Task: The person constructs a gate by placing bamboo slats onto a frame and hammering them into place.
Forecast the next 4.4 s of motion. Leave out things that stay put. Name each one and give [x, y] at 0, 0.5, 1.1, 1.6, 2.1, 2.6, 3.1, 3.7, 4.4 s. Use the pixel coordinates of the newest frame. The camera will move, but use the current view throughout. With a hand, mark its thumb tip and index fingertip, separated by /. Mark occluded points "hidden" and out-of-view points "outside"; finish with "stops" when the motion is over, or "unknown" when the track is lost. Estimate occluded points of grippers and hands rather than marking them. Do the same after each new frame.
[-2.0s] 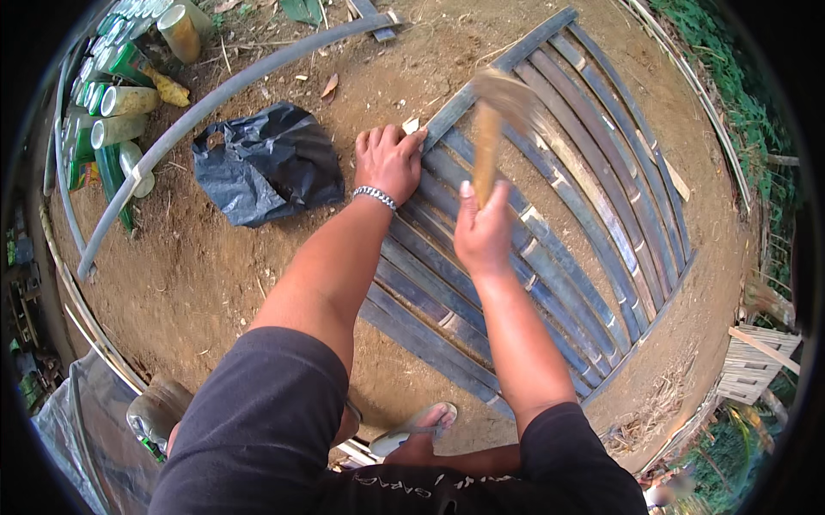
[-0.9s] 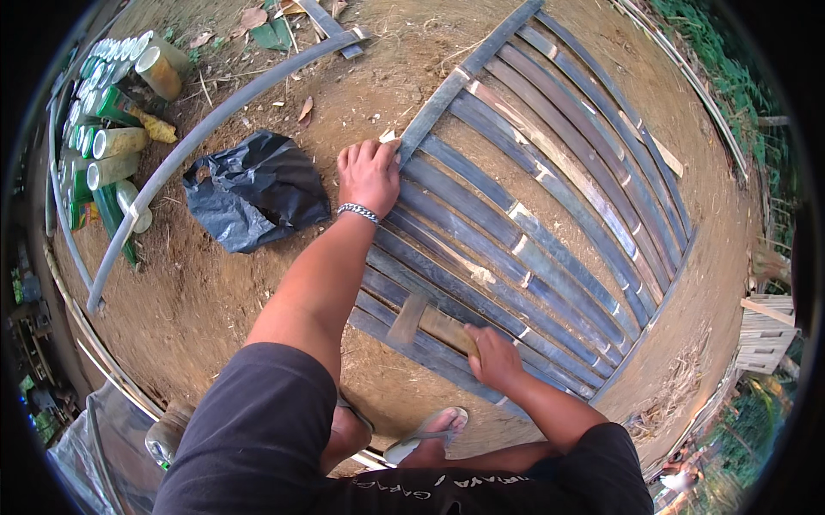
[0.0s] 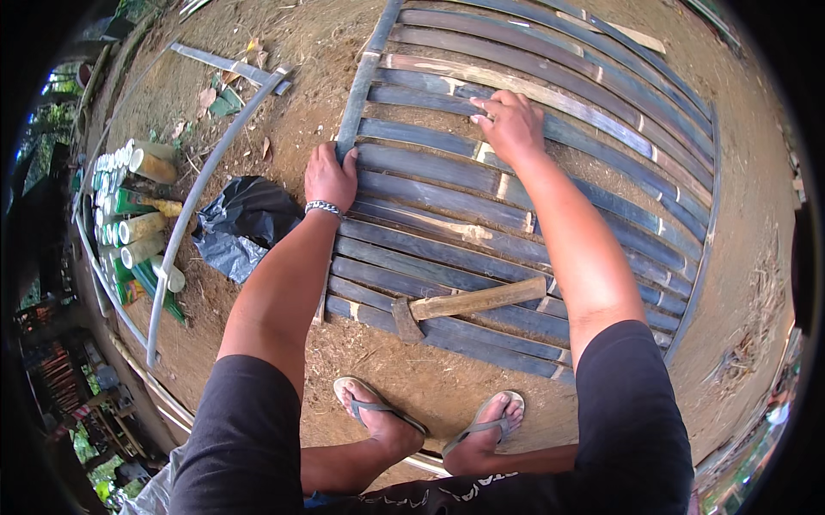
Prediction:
blue-grey bamboo slat with a pale notch: [567, 134] [566, 138] [575, 141] [560, 134] [570, 141] [573, 143] [566, 128] [558, 148] [563, 152]
left hand: [353, 151]/[333, 147] [346, 149]/[325, 143] [340, 150]/[321, 146] [345, 137]/[327, 131] [345, 140]/[327, 130] [351, 139]/[328, 131] [350, 134]/[328, 127] stops
right hand: [477, 118]/[475, 102] [470, 125]/[468, 111] [467, 122]/[466, 106] [467, 124]/[467, 110] [466, 128]/[467, 112] [474, 131]/[475, 109] [483, 109]/[490, 91] [478, 115]/[484, 94] [477, 133]/[478, 114]

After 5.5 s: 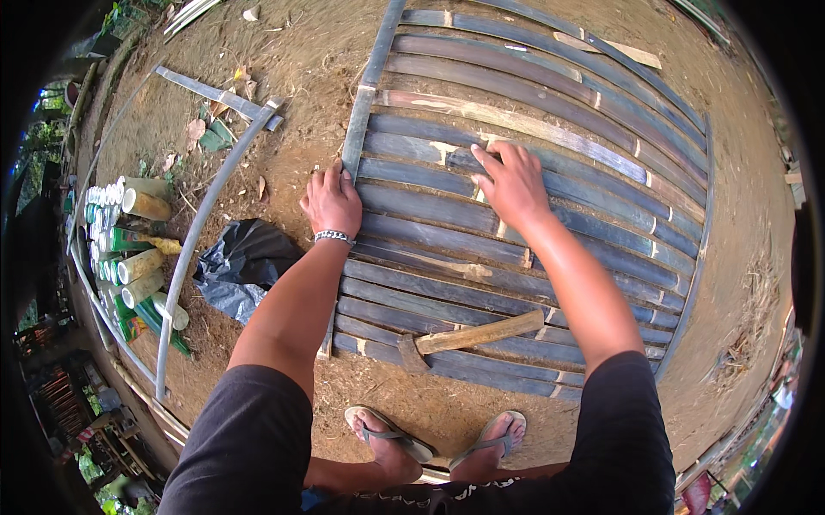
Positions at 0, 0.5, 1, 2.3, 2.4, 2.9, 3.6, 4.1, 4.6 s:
wooden-handled hammer: [464, 337] [453, 348] [448, 309] [392, 149] [384, 127] [403, 130] [570, 358] [552, 337] [572, 357]
left hand: [344, 175]/[337, 163] [351, 179]/[344, 167] [353, 180]/[346, 168] [357, 177]/[352, 165] [357, 177]/[351, 166] [356, 176]/[350, 165] [351, 182]/[339, 165] [284, 302]/[270, 274] [303, 222]/[304, 196]
right hand: [476, 180]/[475, 152] [480, 361]/[461, 339] [482, 340]/[476, 299] [420, 183]/[431, 167] [414, 167]/[425, 151] [427, 178]/[443, 159] [596, 375]/[591, 346] [560, 370]/[571, 343] [581, 357]/[590, 321]

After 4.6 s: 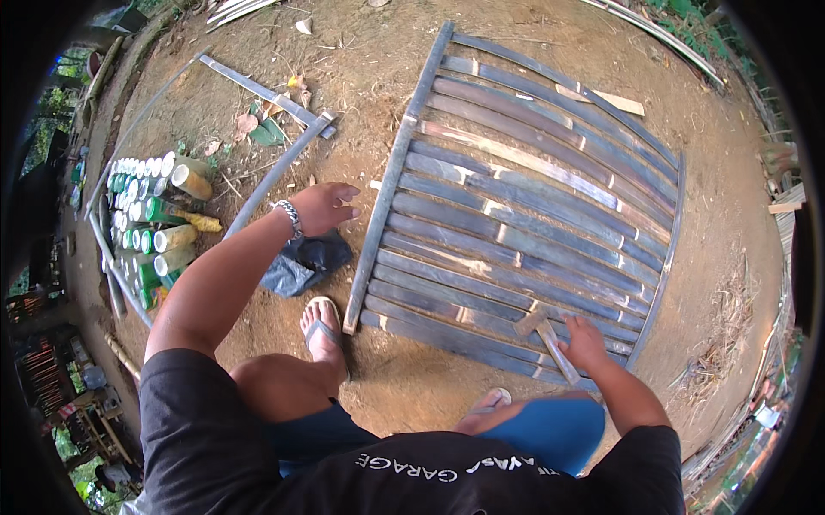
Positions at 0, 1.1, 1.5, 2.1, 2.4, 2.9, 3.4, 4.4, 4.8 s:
wooden-handled hammer: [549, 341] [523, 322] [523, 322] [523, 322] [523, 322] [523, 322] hidden hidden hidden
narrow blue-grey bamboo slat: [545, 187] [539, 195] [535, 190] [528, 180] [523, 177] [517, 170] [529, 161] stops
left hand: [354, 216]/[353, 197] [409, 173]/[405, 159] [407, 171]/[410, 157] [407, 160]/[405, 151] [402, 158]/[391, 134] [396, 144]/[376, 132] [396, 148]/[383, 133] [395, 146]/[379, 132] [402, 148]/[390, 142]
right hand: [557, 343]/[564, 315] [468, 168]/[480, 160] [469, 168]/[476, 159] [464, 168]/[460, 155] [462, 169]/[459, 156] [463, 171]/[458, 158] [460, 155]/[465, 140] [463, 105]/[473, 89] [464, 106]/[472, 90]

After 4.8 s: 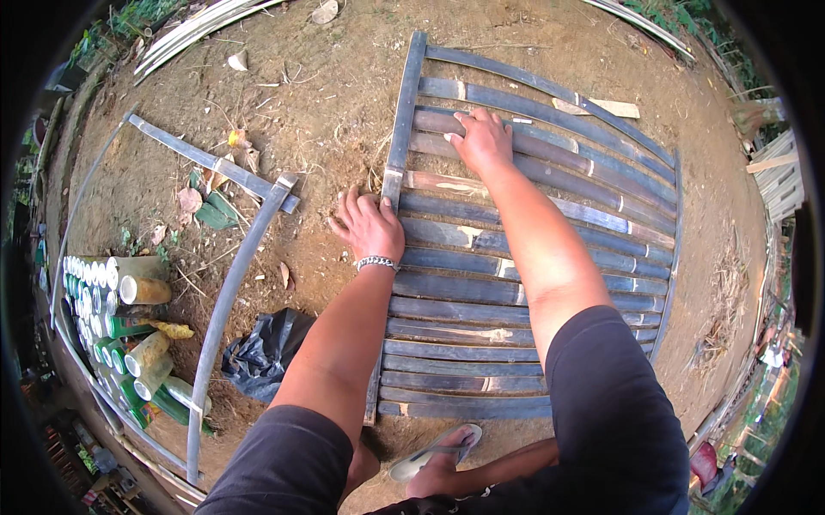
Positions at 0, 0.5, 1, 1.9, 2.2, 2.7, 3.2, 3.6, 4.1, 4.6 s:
narrow blue-grey bamboo slat: [574, 230] [574, 230] [574, 230] [574, 230] [574, 230] [538, 229] [544, 230] [536, 228] stops
left hand: [386, 203]/[369, 197] [396, 207]/[376, 198] [397, 216]/[377, 207] [386, 214]/[361, 195] [384, 213]/[361, 195] [375, 216]/[370, 204] [377, 212]/[367, 201] [379, 210]/[368, 200] [377, 210]/[367, 200] [364, 211]/[360, 196]
right hand: [452, 138]/[458, 116] [452, 134]/[461, 112] [451, 141]/[459, 121] [411, 122]/[419, 101] [439, 135]/[444, 115] [447, 225]/[449, 202] [441, 222]/[445, 202] [456, 207]/[456, 188] [522, 320]/[520, 305] [561, 417]/[582, 398]

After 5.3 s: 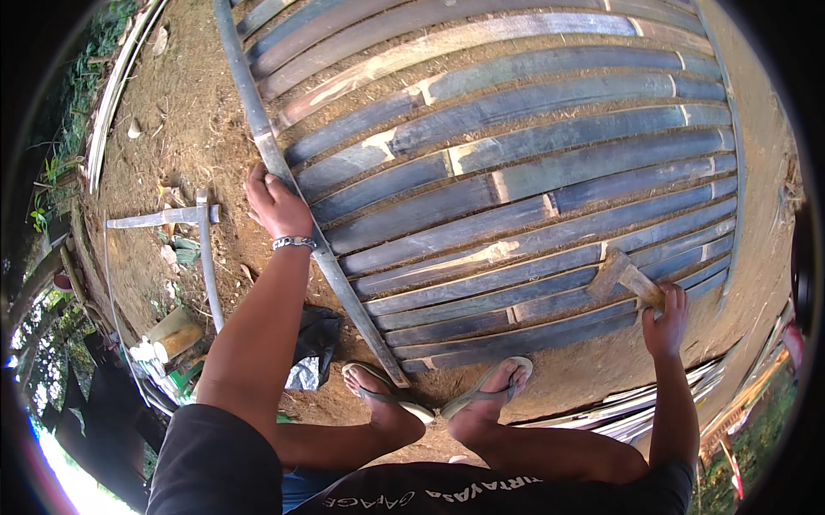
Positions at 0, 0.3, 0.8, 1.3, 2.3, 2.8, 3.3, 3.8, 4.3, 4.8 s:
wooden-handled hammer: [634, 281] [627, 287] [626, 288] [554, 259] [285, 172] [261, 174] [249, 162] [271, 148] [287, 167] [374, 52]
left hand: [266, 177]/[260, 164] [262, 176]/[257, 166] [256, 172]/[254, 167] [272, 179]/[265, 163] [296, 165]/[267, 161] [298, 165]/[265, 160] unknown
right hand: [656, 309]/[664, 285] [638, 327]/[648, 302] [633, 331]/[644, 306] [585, 306]/[588, 273] [397, 173]/[385, 140] [376, 170]/[370, 136] [359, 170]/[357, 137] [357, 178]/[361, 145] [390, 167]/[402, 137] [438, 95]/[456, 77]

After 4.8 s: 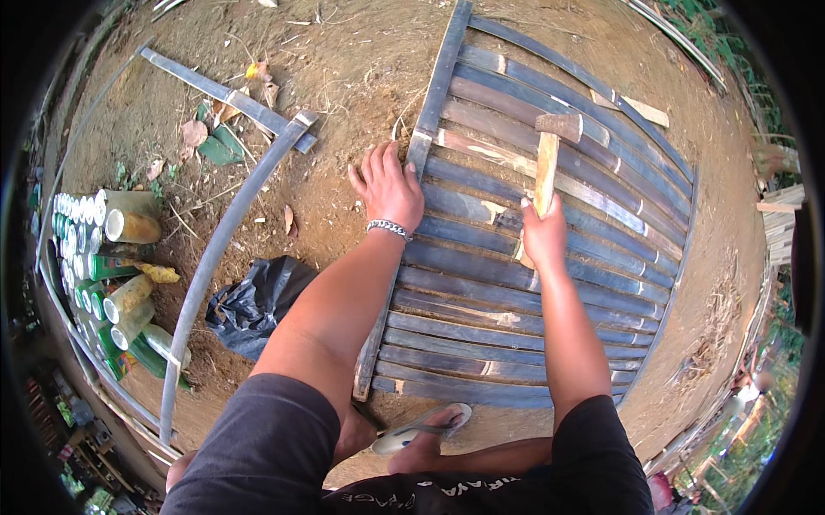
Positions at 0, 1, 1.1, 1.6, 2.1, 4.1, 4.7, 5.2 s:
wooden-handled hammer: [547, 167] [489, 149] [466, 161] [480, 139] [461, 169] [449, 162] [472, 161] [520, 156]
left hand: [409, 167]/[392, 143] [415, 152]/[396, 137] [414, 151]/[395, 137] [414, 155]/[397, 139] [413, 157]/[399, 141] [410, 171]/[405, 151] [406, 172]/[397, 150] [412, 152]/[396, 149]
right hand: [524, 203]/[537, 199] [485, 198]/[499, 183] [474, 200]/[488, 183] [479, 194]/[490, 188] [467, 209]/[480, 198] [463, 196]/[476, 186] [477, 207]/[494, 190] [511, 193]/[529, 183]

